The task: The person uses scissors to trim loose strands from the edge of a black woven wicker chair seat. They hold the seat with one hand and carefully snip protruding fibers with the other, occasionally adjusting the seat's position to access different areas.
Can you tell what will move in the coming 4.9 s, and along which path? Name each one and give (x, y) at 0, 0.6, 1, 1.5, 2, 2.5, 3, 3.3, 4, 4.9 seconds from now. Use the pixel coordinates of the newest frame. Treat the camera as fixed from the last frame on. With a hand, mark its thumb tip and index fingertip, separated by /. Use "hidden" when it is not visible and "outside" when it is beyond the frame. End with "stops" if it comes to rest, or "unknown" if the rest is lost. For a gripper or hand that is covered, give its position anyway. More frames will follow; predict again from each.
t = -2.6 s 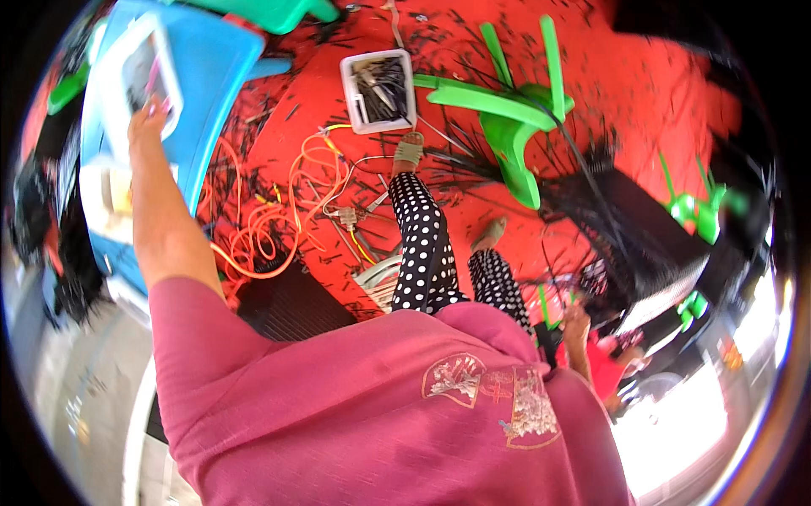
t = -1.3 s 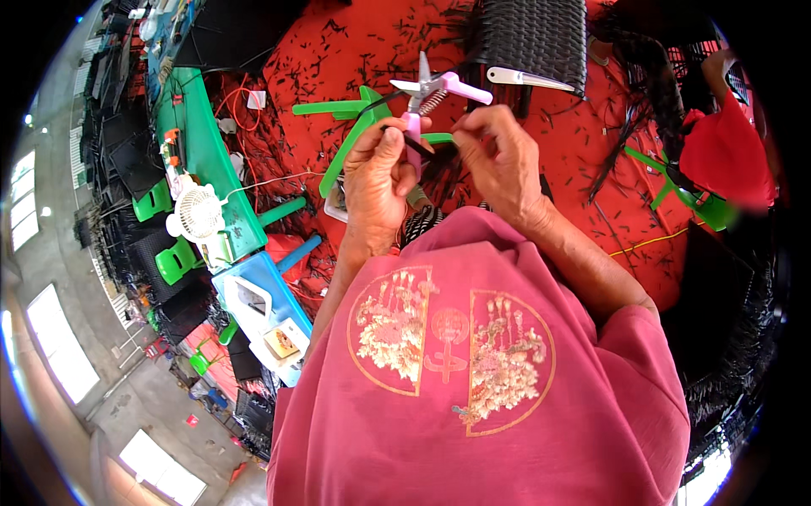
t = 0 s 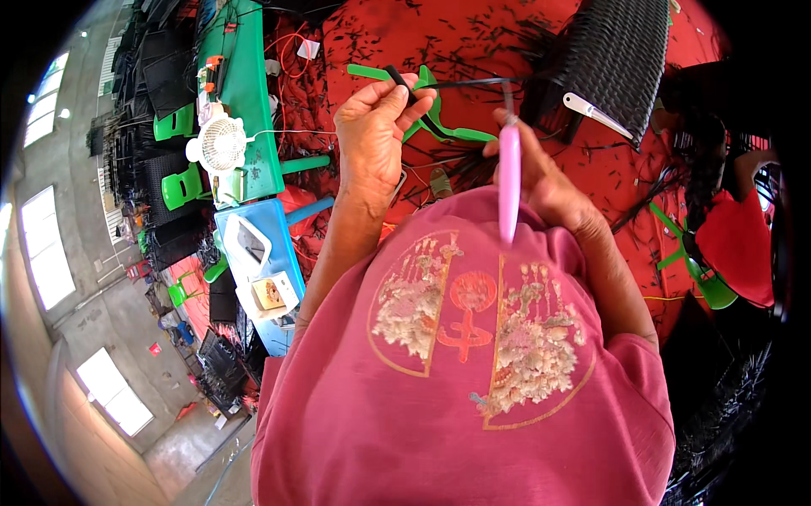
pink-handled scissors: (509, 145) (481, 120) (488, 162) (361, 178) (375, 188) (390, 179) (391, 176) (396, 175) (257, 227) (279, 249)
short black wicker strip: (400, 83) (456, 137) (438, 134) (375, 101) (389, 134) (394, 129) (401, 131) (407, 132) hidden hidden
left hand: (396, 83)/(407, 76) (473, 160)/(471, 145) (451, 144)/(455, 138) (380, 121)/(391, 119) (396, 146)/(402, 151) (402, 143)/(408, 145) (414, 144)/(417, 146) (417, 142)/(421, 147) (330, 179)/(342, 183) (288, 249)/(289, 250)
right hand: (548, 192)/(499, 116) (480, 140)/(496, 79) (516, 126)/(502, 129) (421, 169)/(452, 101) (413, 200)/(437, 117) (424, 200)/(448, 119) (432, 193)/(448, 118) (439, 185)/(451, 127) (364, 205)/(371, 150) (364, 178)/(364, 170)

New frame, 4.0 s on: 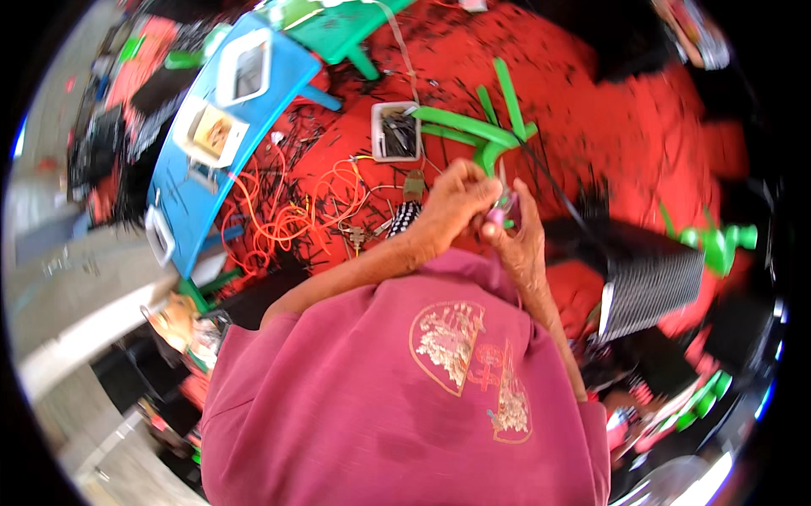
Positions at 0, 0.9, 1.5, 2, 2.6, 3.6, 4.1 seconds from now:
pink-handled scissors: (503, 205) (265, 107) (319, 83) hidden hidden hidden hidden
short black wicker strip: hidden hidden (466, 162) (568, 348) (585, 358) (593, 340) (593, 339)
left hand: (493, 180)/(485, 187) (268, 114)/(269, 116) (453, 145)/(471, 150) (571, 322)/(570, 316) (592, 296)/(606, 292) (609, 305)/(618, 307) (610, 305)/(618, 307)
right hand: (481, 225)/(516, 186) (427, 152)/(431, 145) (465, 170)/(466, 161) (566, 360)/(562, 356) (583, 368)/(579, 365) (593, 348)/(586, 348) (594, 347)/(587, 347)

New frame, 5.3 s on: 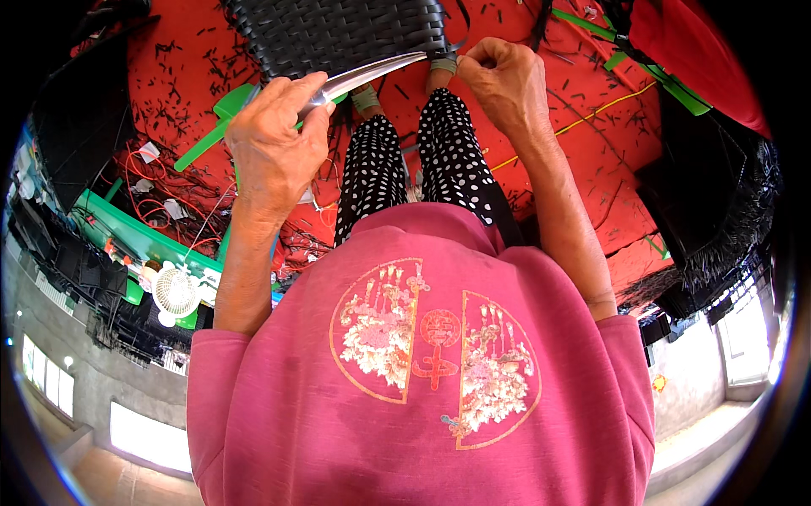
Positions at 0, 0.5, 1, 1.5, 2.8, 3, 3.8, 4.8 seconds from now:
pointed metal weaving tool: (357, 77) (350, 80) (352, 84) (357, 76) (358, 70) (366, 71) (352, 69) (344, 67)
left hand: (318, 106)/(319, 76) (318, 104)/(318, 79) (323, 111)/(321, 86) (318, 104)/(323, 73) (317, 93)/(328, 62) (330, 91)/(333, 69) (325, 90)/(328, 68) (319, 88)/(321, 69)
right hand: (467, 60)/(469, 64) (459, 60)/(462, 69) (466, 63)/(470, 70) (464, 65)/(466, 72) (460, 61)/(459, 64) (468, 62)/(465, 67) (445, 48)/(453, 49) (447, 47)/(455, 45)

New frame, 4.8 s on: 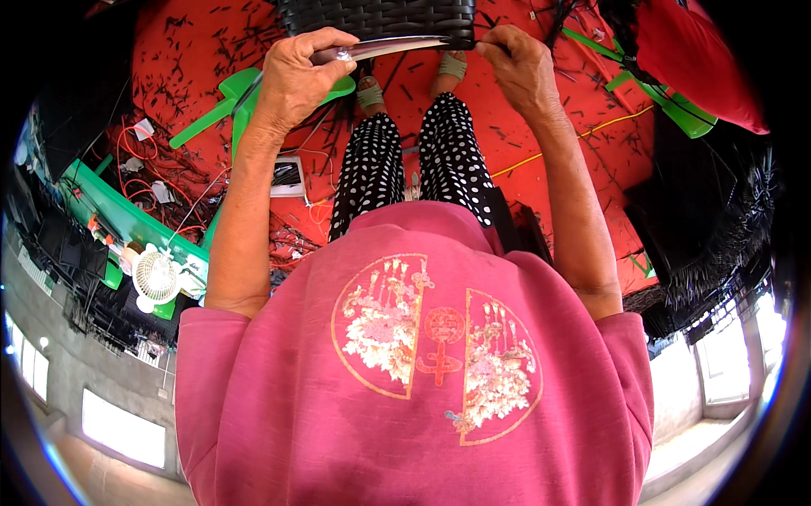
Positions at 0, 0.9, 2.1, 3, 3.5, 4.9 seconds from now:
short black wicker strip: (466, 44) hidden (427, 82) (431, 77) (439, 78) (439, 78)
pointed metal weaving tool: (379, 47) (327, 72) (335, 68) (327, 93) (342, 94) (360, 104)
left hand: (350, 63)/(356, 45) (299, 99)/(301, 79) (313, 102)/(309, 81) (303, 126)/(299, 108) (325, 126)/(318, 108) (351, 143)/(337, 126)
right hand: (479, 45)/(486, 44) (448, 45)/(421, 13) (439, 149)/(434, 152) (446, 92)/(464, 80) (460, 69)/(493, 31) (448, 45)/(475, 31)

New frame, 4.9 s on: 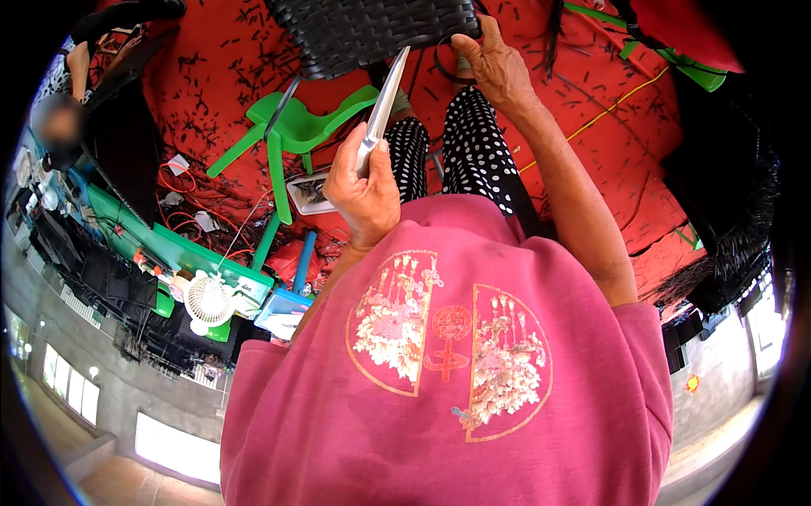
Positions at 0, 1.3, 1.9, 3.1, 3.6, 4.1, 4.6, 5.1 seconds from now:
short black wicker strip: (445, 68) (445, 68) (445, 68) (445, 68) (445, 68) (445, 68) (473, 63) (416, 22)
pointed metal weaving tool: (383, 106) (395, 95) (401, 111) (395, 105) (367, 86) (361, 75) (355, 49) (353, 54)
left hand: (381, 144)/(365, 129) (396, 144)/(380, 118) (411, 148)/(388, 131) (399, 140)/(384, 121) (355, 110)/(351, 88) (344, 101)/(342, 75) (321, 67)/(327, 52) (329, 70)/(331, 58)
right hand: (454, 37)/(477, 19) (450, 38)/(472, 25) (444, 39)/(467, 32) (451, 38)/(474, 33) (459, 38)/(481, 33) (458, 39)/(478, 33) (528, 60)/(511, 18) (418, 28)/(424, 43)

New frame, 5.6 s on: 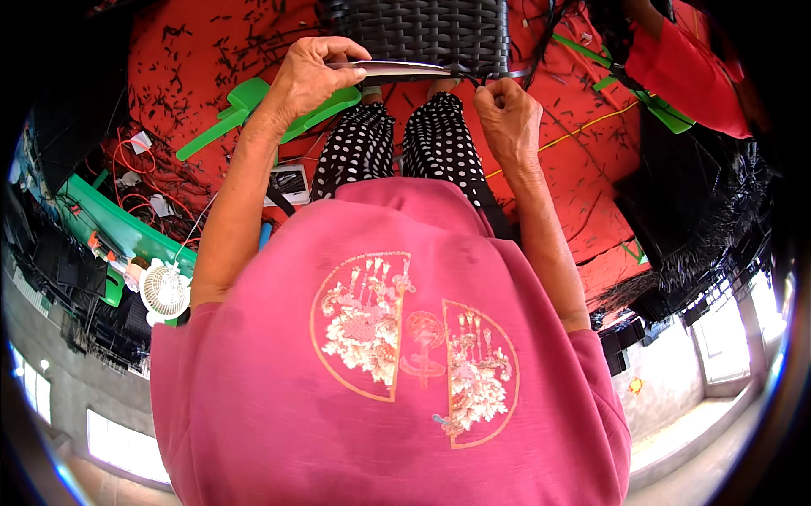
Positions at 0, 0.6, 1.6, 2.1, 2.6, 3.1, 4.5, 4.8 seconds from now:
pointed metal weaving tool: (388, 68) (391, 67) (386, 71) (382, 75) (396, 84) stops
left hand: (357, 73)/(364, 63) (358, 75)/(367, 62) (352, 73)/(358, 65) (351, 83)/(355, 72) (372, 95)/(372, 82) (367, 92)/(369, 80) stops
right hand: (479, 87)/(485, 98) (475, 85)/(478, 94) (465, 76)/(475, 81) (469, 81)/(475, 89) (478, 82)/(480, 93) (476, 82)/(480, 94) (472, 80)/(478, 92) (468, 74)/(475, 86)

